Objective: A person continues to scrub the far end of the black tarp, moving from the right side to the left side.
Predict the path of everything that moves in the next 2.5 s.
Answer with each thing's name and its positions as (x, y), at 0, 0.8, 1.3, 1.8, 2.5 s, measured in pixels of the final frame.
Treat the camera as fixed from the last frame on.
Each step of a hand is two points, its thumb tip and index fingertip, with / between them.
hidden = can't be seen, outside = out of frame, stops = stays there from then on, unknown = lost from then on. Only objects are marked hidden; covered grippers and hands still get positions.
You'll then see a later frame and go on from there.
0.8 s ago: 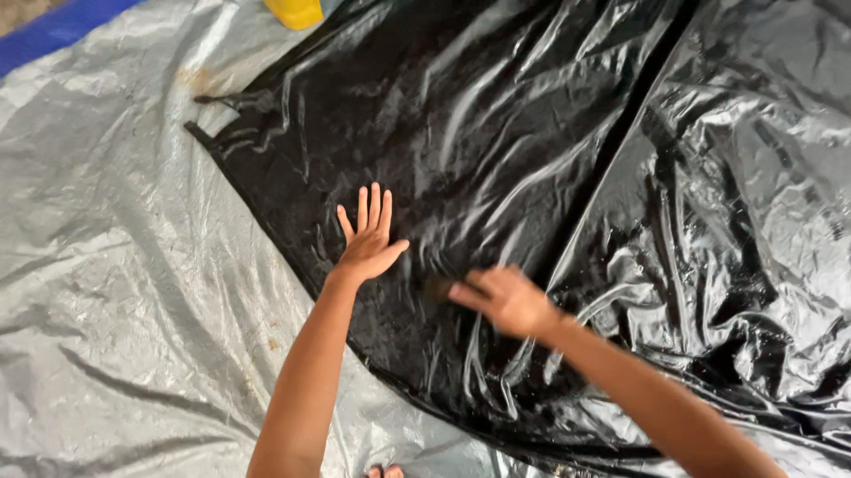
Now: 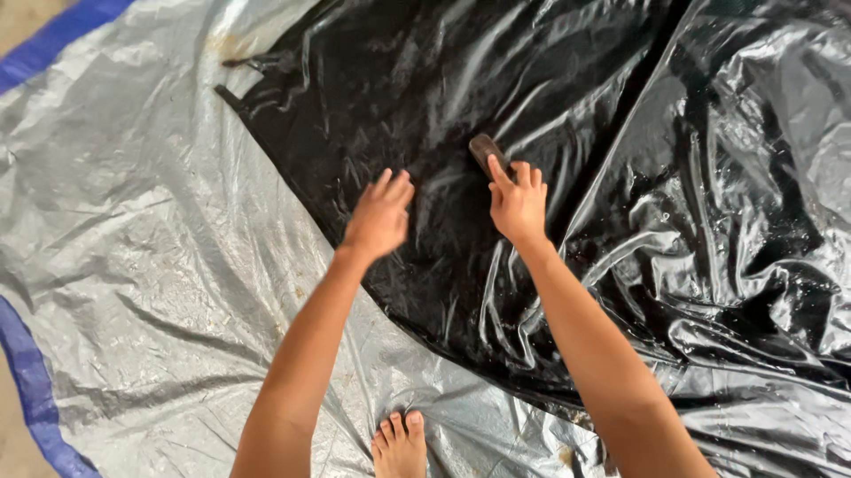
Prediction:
brown scrub brush: (491, 158) (527, 207) (528, 242) (616, 133) (442, 178)
left hand: (407, 221)/(420, 196) (430, 289)/(429, 252) (418, 300)/(431, 264) (463, 306)/(475, 254) (488, 329)/(497, 278)
right hand: (488, 189)/(487, 160) (528, 244)/(526, 217) (528, 278)/(526, 255) (601, 170)/(603, 143) (467, 188)/(453, 176)

